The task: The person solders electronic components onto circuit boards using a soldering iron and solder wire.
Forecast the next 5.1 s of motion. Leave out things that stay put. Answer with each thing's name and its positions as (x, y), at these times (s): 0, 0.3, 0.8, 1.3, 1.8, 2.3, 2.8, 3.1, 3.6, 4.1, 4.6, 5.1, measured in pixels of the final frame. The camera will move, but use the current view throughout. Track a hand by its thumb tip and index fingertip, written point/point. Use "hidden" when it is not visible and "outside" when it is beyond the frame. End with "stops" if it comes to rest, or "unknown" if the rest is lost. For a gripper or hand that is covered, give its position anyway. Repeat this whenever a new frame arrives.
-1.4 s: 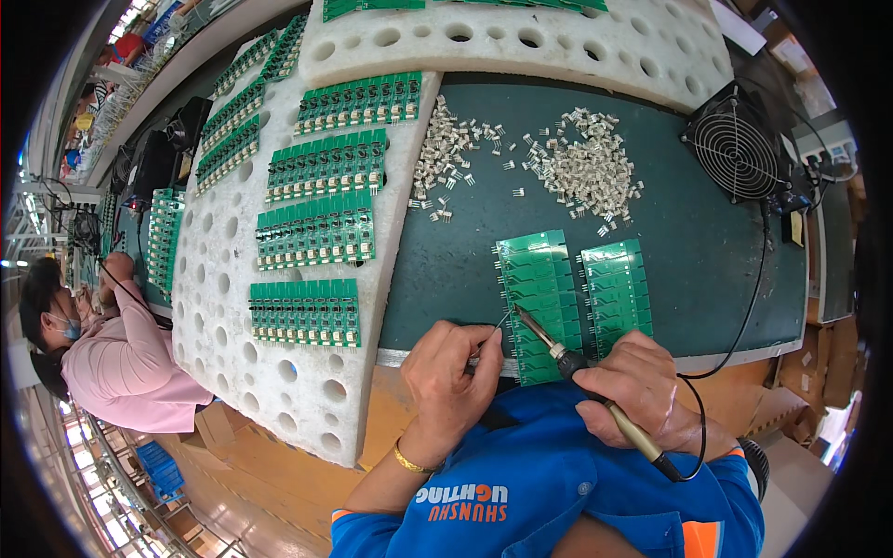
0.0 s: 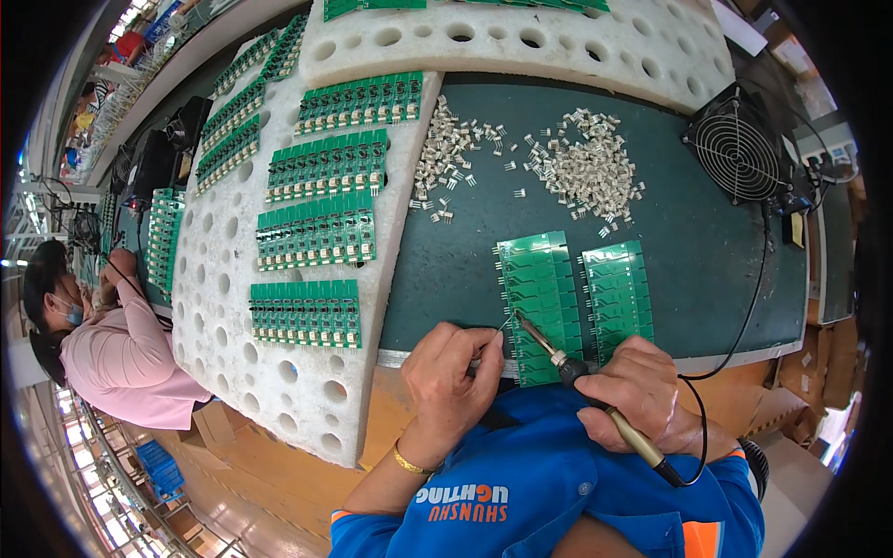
soldering iron with gold and black handle: (583, 379) (584, 381) (599, 377) (597, 373) (596, 369) (650, 330) (705, 299) (676, 321) (663, 302) (663, 292) (665, 290) (670, 297)
thin silver solder wire: (504, 325) (503, 325) (500, 324) (501, 323) (501, 325) (492, 323) (479, 324) (472, 318) (474, 331) (484, 331) (490, 328) (471, 330)
left hand: (493, 335)/(490, 336) (493, 333)/(491, 337) (491, 334)/(490, 337) (491, 334)/(488, 336) (493, 335)/(490, 335) (486, 329)/(481, 331) (479, 328)/(472, 328) (468, 322)/(466, 324) (463, 325)/(462, 326) (477, 335)/(476, 335) (478, 335)/(475, 336) (464, 345)/(458, 343)
right hand: (570, 415)/(579, 380) (572, 418)/(581, 383) (587, 421)/(599, 378) (587, 419)/(597, 372) (591, 420)/(598, 367) (658, 397)/(656, 332) (701, 370)/(696, 313) (663, 405)/(663, 345) (639, 339)/(655, 316) (639, 324)/(656, 301) (638, 334)/(658, 293) (655, 346)/(669, 298)

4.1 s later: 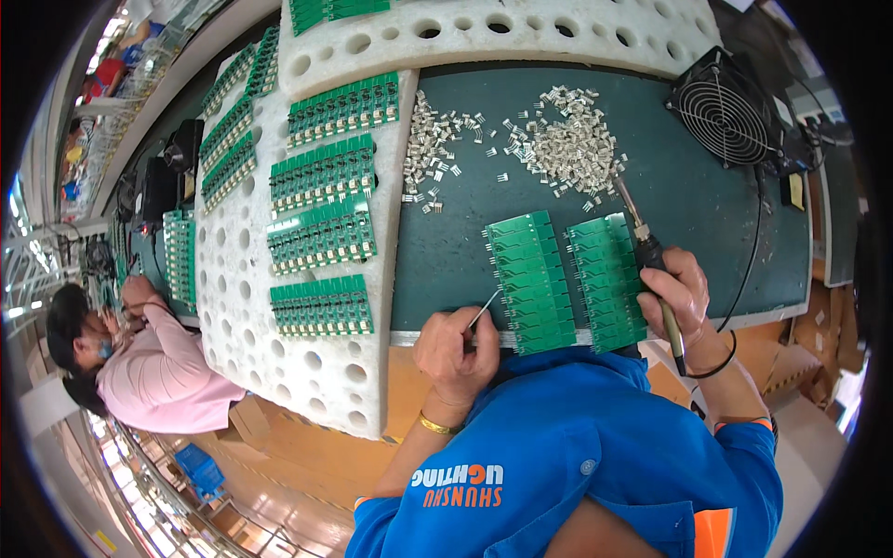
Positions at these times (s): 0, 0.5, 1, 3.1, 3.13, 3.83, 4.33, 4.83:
soldering iron with gold and black handle: (652, 262) (653, 260) (655, 269) (615, 318) (615, 316) (611, 318) (606, 339) (594, 347)
thin silver solder wire: (484, 307) (489, 304) (471, 307) (485, 327) (485, 326) (483, 340) (490, 305) (494, 309)
left hand: (479, 310)/(477, 311) (479, 311)/(476, 312) (465, 322)/(460, 321) (482, 333)/(468, 334) (481, 333)/(467, 335) (480, 342)/(470, 347) (480, 319)/(475, 323) (486, 322)/(483, 325)
right hand: (630, 293)/(643, 272) (629, 303)/(646, 264) (643, 316)/(654, 270) (631, 372)/(614, 324) (631, 372)/(614, 324) (624, 373)/(611, 325) (617, 384)/(609, 339) (595, 364)/(596, 344)

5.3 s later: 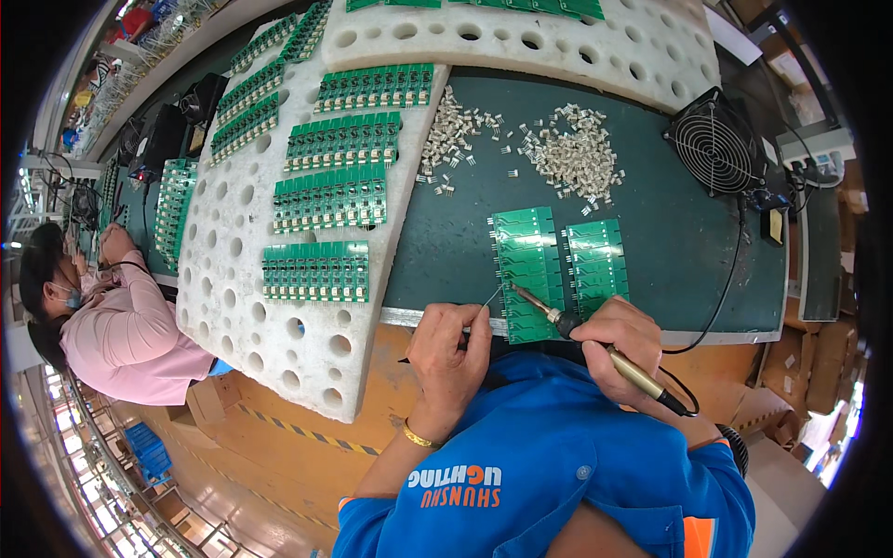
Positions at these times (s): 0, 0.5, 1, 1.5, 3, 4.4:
soldering iron with gold and black handle: (579, 332) (575, 332) (574, 332) (575, 331) (566, 351) (565, 353)
right hand: (581, 339)/(580, 332) (574, 339)/(575, 333) (573, 339)/(574, 333) (576, 338)/(576, 332) (556, 374)/(561, 351) (554, 379)/(561, 356)

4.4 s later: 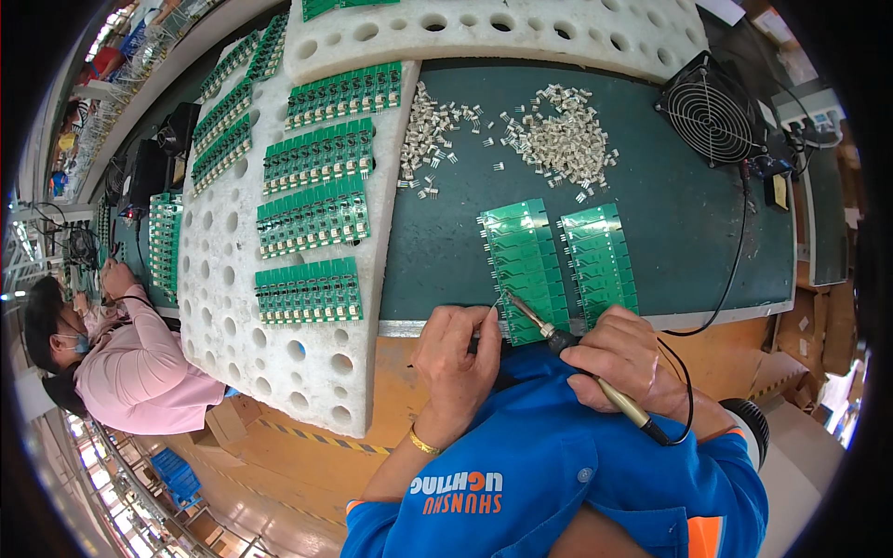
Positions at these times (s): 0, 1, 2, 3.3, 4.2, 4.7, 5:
left hand: (489, 310)/(486, 315) (477, 318)/(474, 318) (485, 329)/(478, 328) (492, 327)/(486, 327) stops
right hand: (562, 377)/(567, 354) (569, 375)/(574, 353) (577, 371)/(580, 357) (577, 362)/(576, 352) (573, 372)/(574, 355) (568, 381)/(572, 361) (566, 383)/(570, 363)

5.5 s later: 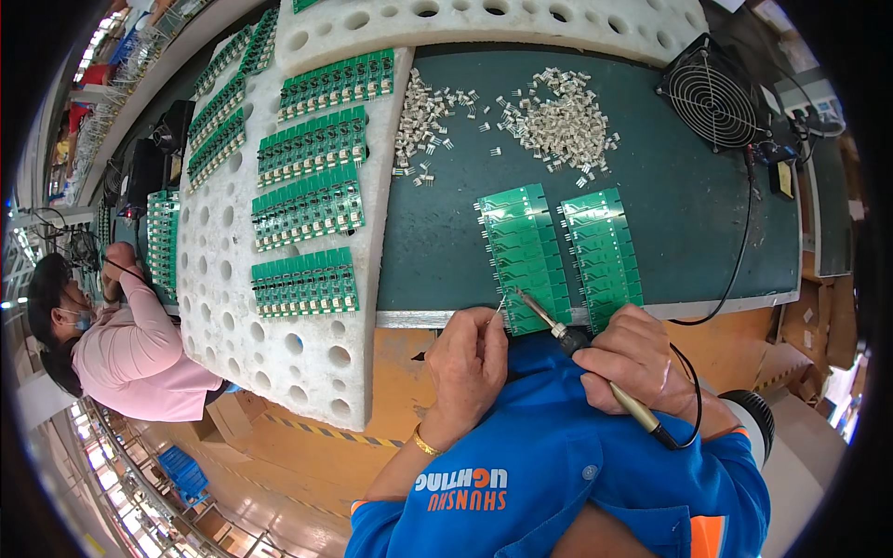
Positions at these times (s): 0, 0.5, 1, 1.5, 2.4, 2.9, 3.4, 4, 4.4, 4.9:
soldering iron with gold and black handle: (583, 350) (579, 346) (575, 347) (588, 346) (618, 315) (624, 328) (676, 296) (802, 190) (792, 221) (586, 310)
thin silver solder wire: (500, 306) (497, 304) (491, 340) (494, 339) (498, 336) (500, 334) (493, 318) (483, 297) (476, 282) (482, 287)
left hand: (496, 314)/(491, 318) (494, 314)/(489, 316) (514, 331)/(490, 306) (521, 336)/(490, 294) (517, 325)/(484, 293) (523, 318)/(487, 287) (489, 330)/(460, 301) (434, 310)/(431, 301) (465, 300)/(465, 293) (477, 299)/(472, 295)
right hand: (575, 370)/(577, 355) (572, 369)/(573, 353) (571, 367)/(570, 354) (582, 364)/(582, 352) (603, 357)/(613, 319) (619, 365)/(625, 331) (670, 318)/(684, 295) (796, 163)/(800, 159) (793, 242)/(793, 221) (582, 334)/(585, 312)

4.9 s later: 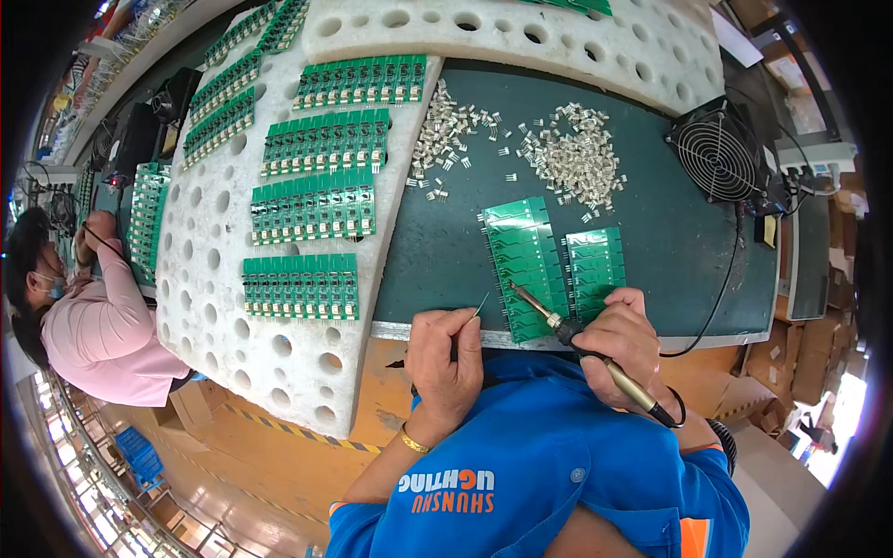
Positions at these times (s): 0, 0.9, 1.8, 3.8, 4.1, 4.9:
soldering iron with gold and black handle: (579, 338) (578, 351) (570, 359) stops
thin silver solder wire: (480, 306) (478, 305) (481, 307) (491, 321) stops
left hand: (473, 316)/(470, 312) (473, 314)/(469, 313) (474, 315)/(470, 314) (480, 332)/(476, 329) (483, 331)/(480, 327) (489, 330)/(488, 326)
right hand: (572, 359)/(578, 340) (575, 368)/(580, 352) (563, 379)/(568, 367) (569, 381)/(577, 369) unknown

